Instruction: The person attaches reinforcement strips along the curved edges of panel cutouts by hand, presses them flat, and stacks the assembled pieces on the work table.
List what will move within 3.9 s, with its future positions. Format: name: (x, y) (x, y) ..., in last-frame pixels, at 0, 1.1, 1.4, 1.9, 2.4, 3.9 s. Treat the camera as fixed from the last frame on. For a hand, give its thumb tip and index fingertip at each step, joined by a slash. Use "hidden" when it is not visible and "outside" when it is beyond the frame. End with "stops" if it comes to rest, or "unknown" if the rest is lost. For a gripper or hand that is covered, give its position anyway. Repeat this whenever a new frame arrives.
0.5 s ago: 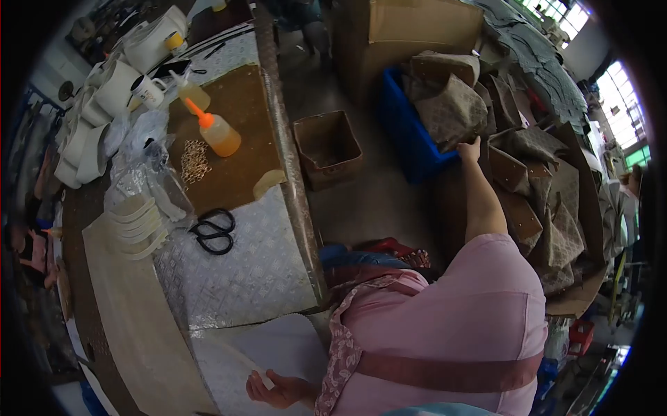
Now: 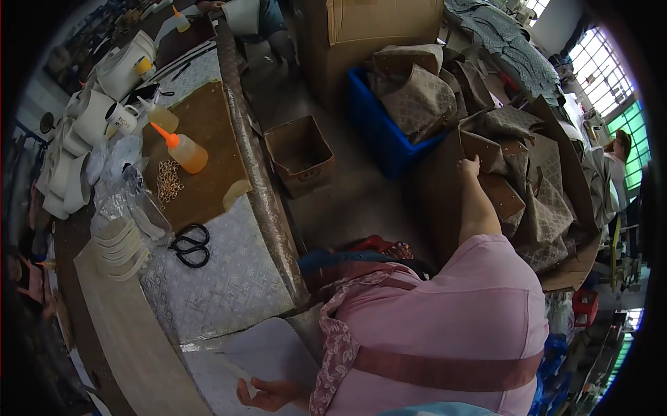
brown patterned fabric bag piece: (505, 123) (534, 101) (454, 50) (376, 82) (383, 83) (411, 103)
curved cream reinforcement strip: (236, 371) (234, 373) (234, 373) (235, 372) (238, 370) (252, 407)
left hand: (257, 374)/(241, 378) (248, 367)/(237, 369) (246, 370)/(236, 372) (247, 377)/(240, 379) (248, 380)/(242, 381) (250, 407)/(247, 402)
right hand: (463, 160)/(477, 153) (554, 117)/(553, 120) (480, 82)/(480, 78) (412, 84)/(415, 82) (420, 83)/(422, 82) (267, 388)/(247, 394)

